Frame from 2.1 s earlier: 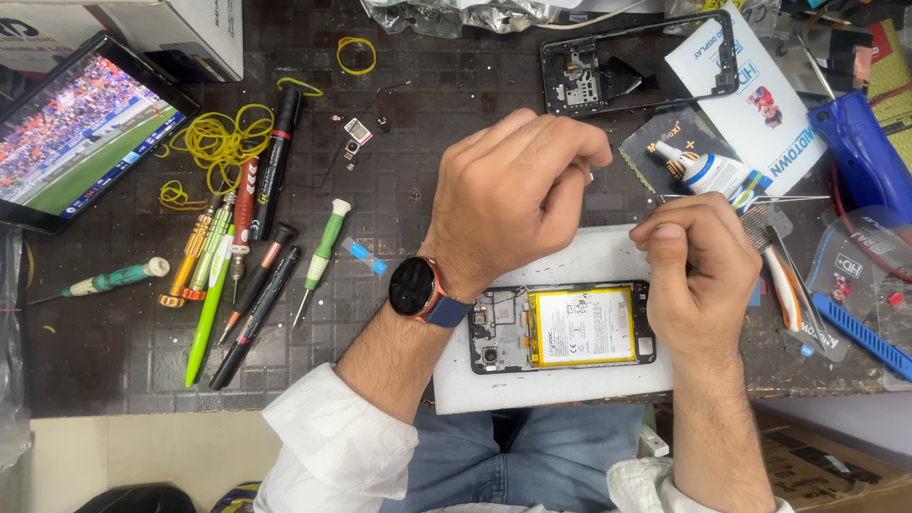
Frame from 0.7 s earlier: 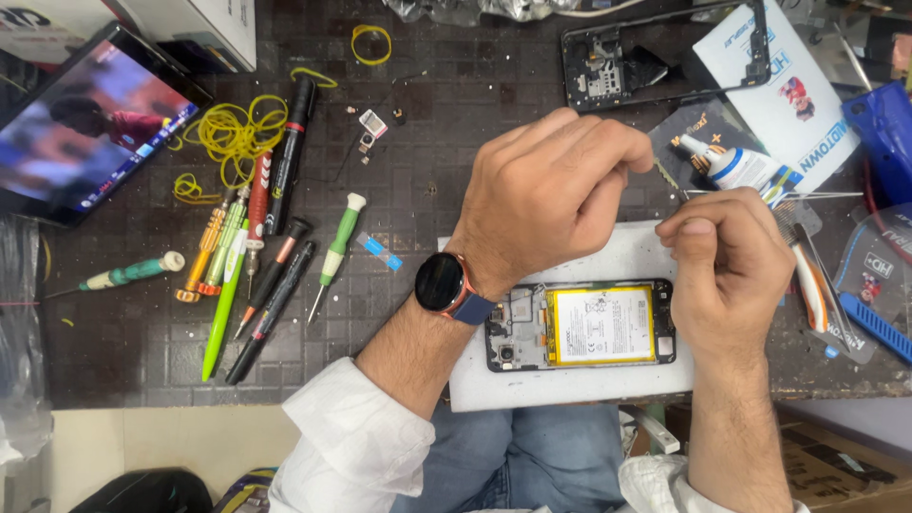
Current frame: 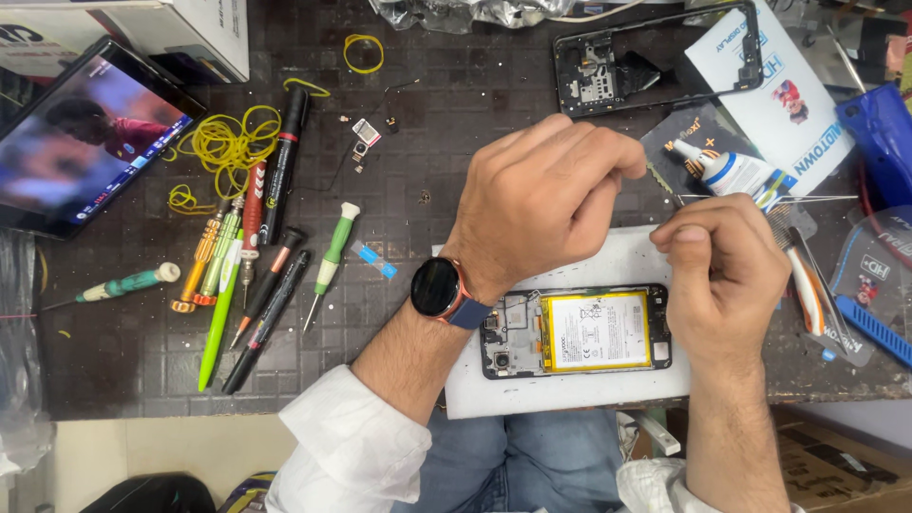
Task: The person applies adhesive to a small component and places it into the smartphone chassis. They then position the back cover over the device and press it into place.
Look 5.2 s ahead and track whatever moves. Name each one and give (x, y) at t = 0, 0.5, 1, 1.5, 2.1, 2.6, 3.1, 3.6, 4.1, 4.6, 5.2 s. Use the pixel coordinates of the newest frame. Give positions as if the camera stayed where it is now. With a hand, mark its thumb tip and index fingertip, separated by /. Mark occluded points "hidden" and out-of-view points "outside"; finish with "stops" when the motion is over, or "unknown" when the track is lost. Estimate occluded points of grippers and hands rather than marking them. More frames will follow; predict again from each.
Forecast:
tiny white component: hidden hidden hidden hidden hidden (529, 172) (529, 172) (529, 172) (522, 175) (584, 120) hidden
left hand: (607, 163)/(625, 166) (606, 161)/(624, 164) (612, 166)/(626, 169) (615, 184)/(633, 191) (584, 157)/(608, 171) (248, 72)/(266, 86) (133, 85)/(150, 88) (191, 79)/(210, 100) (281, 74)/(311, 91) (136, 87)/(186, 92) (150, 69)/(181, 77)
right hand: (681, 218)/(665, 242) (680, 220)/(664, 242) (673, 221)/(660, 244) (676, 221)/(662, 242) (677, 221)/(670, 236) (670, 226)/(665, 231) (664, 221)/(662, 226) (552, 142)/(562, 130) (527, 186)/(531, 171) (600, 123)/(605, 117) (826, 43)/(810, 49)

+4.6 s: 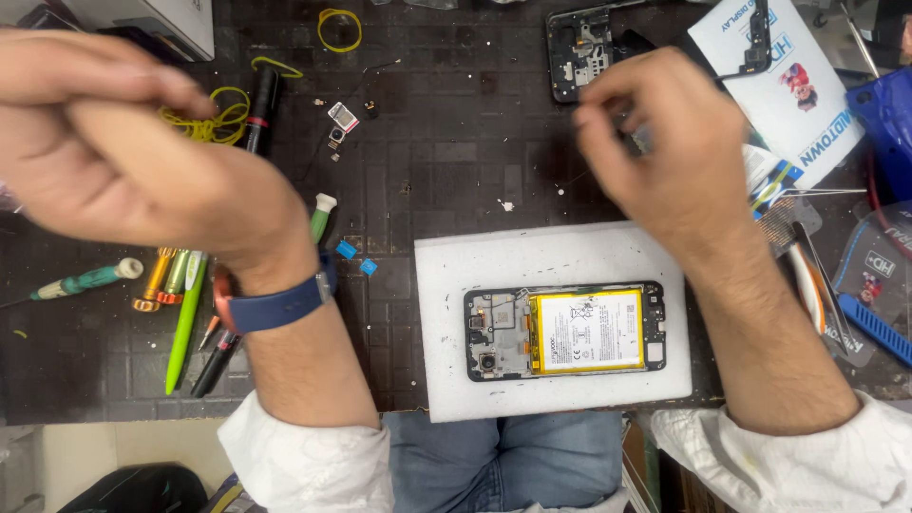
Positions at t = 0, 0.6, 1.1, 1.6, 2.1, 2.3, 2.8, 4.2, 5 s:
left hand: (82, 65)/(139, 71) (100, 46)/(135, 55) (109, 37)/(144, 51) (139, 20)/(188, 34) (166, 22)/(226, 46) (173, 28)/(238, 49) (166, 37)/(228, 58) (167, 29)/(231, 49) (184, 23)/(240, 45)
right hand: (596, 109)/(601, 102) (836, 24)/(819, 30) (689, 85)/(674, 71) (529, 345)/(526, 337) (521, 373)/(513, 362) (521, 387)/(518, 372) (519, 392)/(511, 376) (518, 383)/(524, 371) (518, 368)/(526, 360)

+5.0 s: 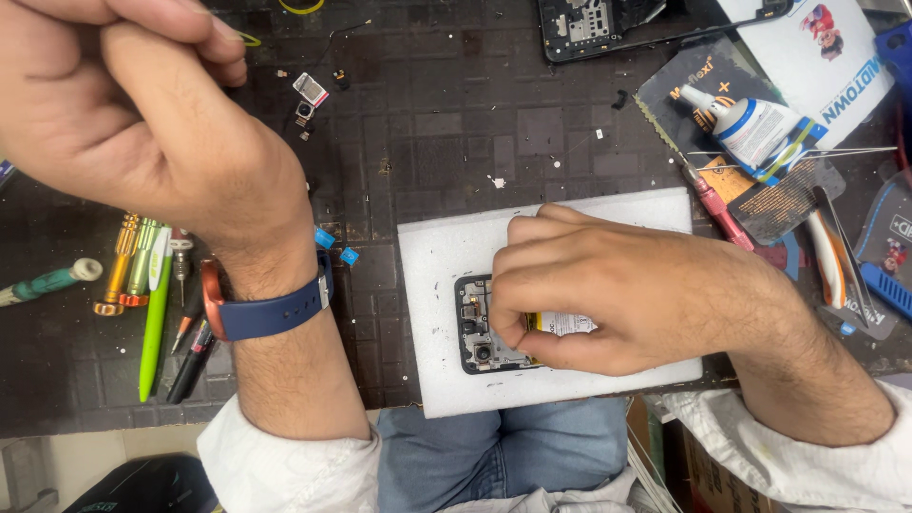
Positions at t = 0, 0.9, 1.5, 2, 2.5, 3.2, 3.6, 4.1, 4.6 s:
left hand: outside/(181, 8) outside/(185, 8) outside/(196, 12) outside/(206, 26) outside/(200, 18) outside/(206, 16) outside/(207, 17) outside/(211, 5) outside/(269, 31)
right hand: (517, 356)/(525, 347) (521, 380)/(510, 363) (522, 375)/(502, 360) (518, 376)/(503, 362) (509, 367)/(517, 356) (505, 365)/(520, 356) (515, 354)/(514, 349) (624, 229)/(612, 207) (749, 51)/(761, 22)

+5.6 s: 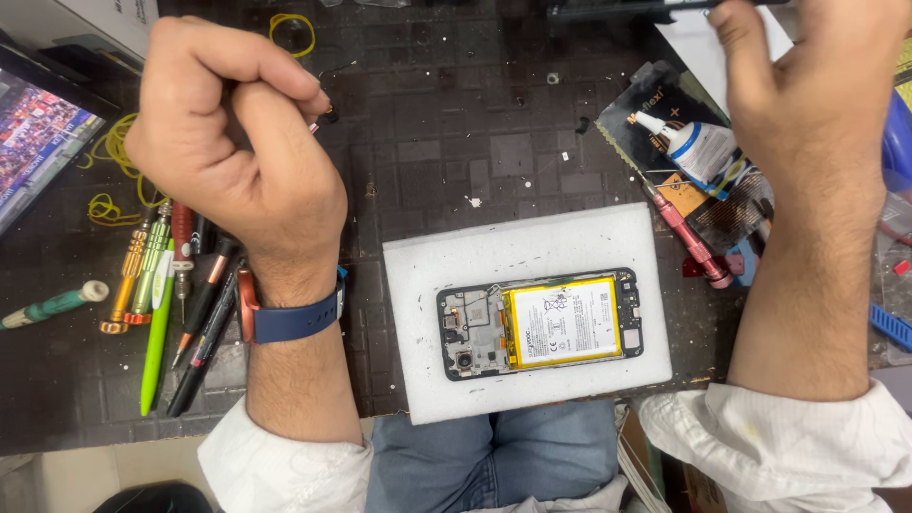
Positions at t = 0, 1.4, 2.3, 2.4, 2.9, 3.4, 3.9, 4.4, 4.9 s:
black phone back cover frame: (667, 6) (572, 135) (555, 128) (550, 108) (556, 64) (589, 16) (579, 80) (558, 110) (567, 103)
left hand: (236, 56)/(290, 73) (468, 84)/(463, 56) (434, 62)/(413, 28) (406, 49)/(376, 15) (414, 41)/(401, 13) (421, 38)/(408, 16) (414, 52)/(401, 23) (406, 62)/(402, 42) (421, 60)/(419, 33)
right hand: (744, 42)/(748, 27) (648, 36)/(633, 47) (654, 55)/(635, 55) (673, 38)/(651, 35) (714, 4)/(700, 28) (716, 18)/(740, 9) (741, 47)/(720, 36) (762, 35)/(687, 77) (725, 31)/(704, 19)

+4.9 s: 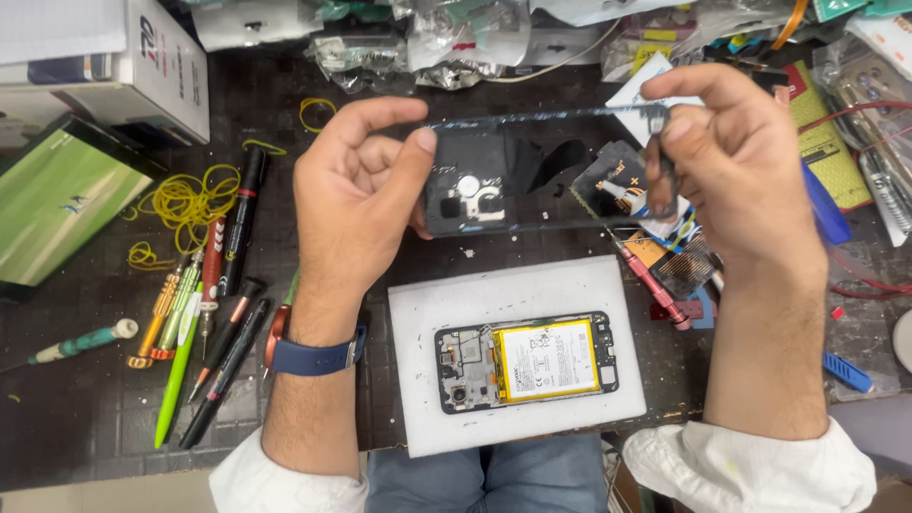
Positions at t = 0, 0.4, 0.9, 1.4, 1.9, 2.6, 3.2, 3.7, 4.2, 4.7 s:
black phone back cover frame: (546, 171) (553, 164) (569, 286) (497, 316) (493, 332) (520, 359) (523, 361) stops
left hand: (425, 135)/(423, 113) (439, 138)/(437, 116) (501, 361)/(447, 226) (455, 392)/(377, 281) (447, 402)/(381, 293) (472, 425)/(441, 319) (478, 430)/(440, 323) (476, 423)/(436, 320) (479, 439)/(446, 322) (473, 432)/(445, 332)
right hand: (670, 118)/(655, 108) (640, 230)/(646, 83) (649, 343)/(676, 211) (631, 330)/(686, 259) (685, 334)/(681, 292) (652, 310)/(664, 296) (616, 326)/(627, 304) (560, 380)/(548, 323) (540, 419)/(536, 328) (538, 417)/(536, 319)

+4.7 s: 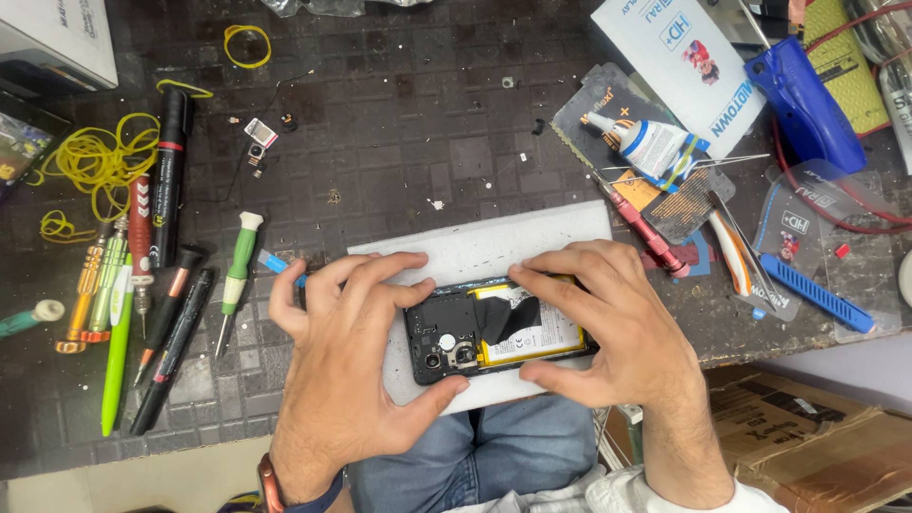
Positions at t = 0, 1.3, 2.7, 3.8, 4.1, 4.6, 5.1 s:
black phone back cover frame: (503, 326) (496, 319) (500, 323) (510, 303) (519, 323) (517, 327) (507, 330)
smartphone chassis with yellow-edged battery: (507, 328) (507, 328) (500, 325) (515, 309) (523, 331) (518, 332) (510, 334)
left hand: (457, 394)/(422, 294) (503, 337)/(462, 241) (480, 368)/(441, 266) (505, 355)/(512, 318) (510, 366)/(518, 331) (509, 356)/(513, 332) (432, 358)/(431, 323)
right hand: (525, 375)/(520, 275) (519, 369)/(527, 272) (536, 368)/(554, 301) (548, 329)/(566, 299) (560, 347)/(570, 309) (559, 334)/(560, 317) (543, 339)/(550, 309)

